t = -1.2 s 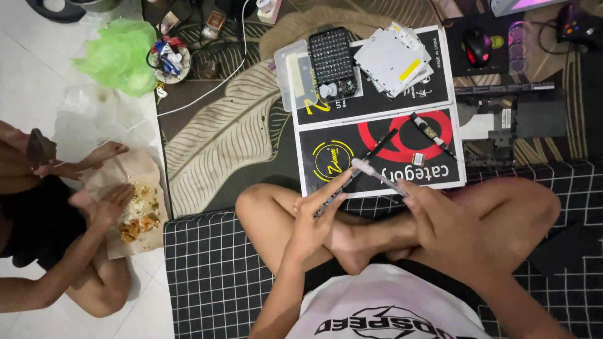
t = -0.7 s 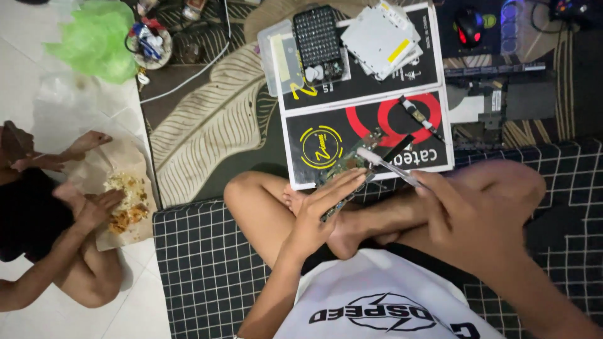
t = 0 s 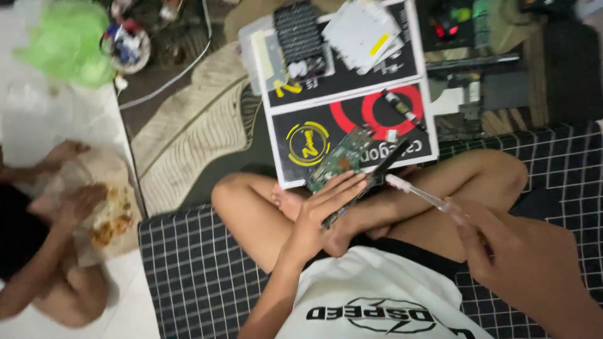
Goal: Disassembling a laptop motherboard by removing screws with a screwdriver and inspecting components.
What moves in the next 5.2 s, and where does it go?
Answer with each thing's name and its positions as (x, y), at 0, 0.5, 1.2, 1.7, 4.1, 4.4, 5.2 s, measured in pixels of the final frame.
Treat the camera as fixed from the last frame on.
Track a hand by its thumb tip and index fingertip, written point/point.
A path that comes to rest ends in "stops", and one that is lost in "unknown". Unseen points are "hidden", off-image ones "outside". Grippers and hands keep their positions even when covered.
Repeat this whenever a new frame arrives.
green laptop motherboard: (347, 168) (355, 163) (338, 142) (332, 143) (306, 132) (304, 126) (314, 120)
clear-handled toothbrush: (424, 196) (421, 159) (405, 152) (402, 139) (385, 146) (390, 141) (379, 132)
left hand: (348, 216)/(369, 183) (346, 209)/(370, 176) (333, 177)/(343, 146) (330, 175)/(338, 145) (320, 163)/(313, 140) (318, 158)/(309, 143) (327, 155)/(321, 135)
right hand: (471, 219)/(464, 203) (458, 201)/(453, 174) (438, 183)/(434, 155) (422, 170)/(418, 147) (408, 160)/(443, 159) (414, 158)/(442, 160) (389, 158)/(392, 138)

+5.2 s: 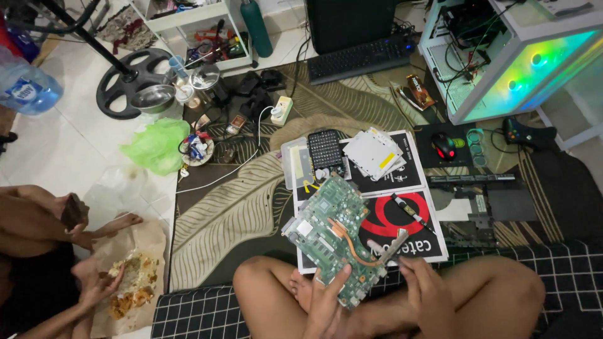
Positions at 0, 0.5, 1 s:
left hand: (343, 271)/(338, 253) (335, 264)/(333, 246) (331, 266)/(324, 252)

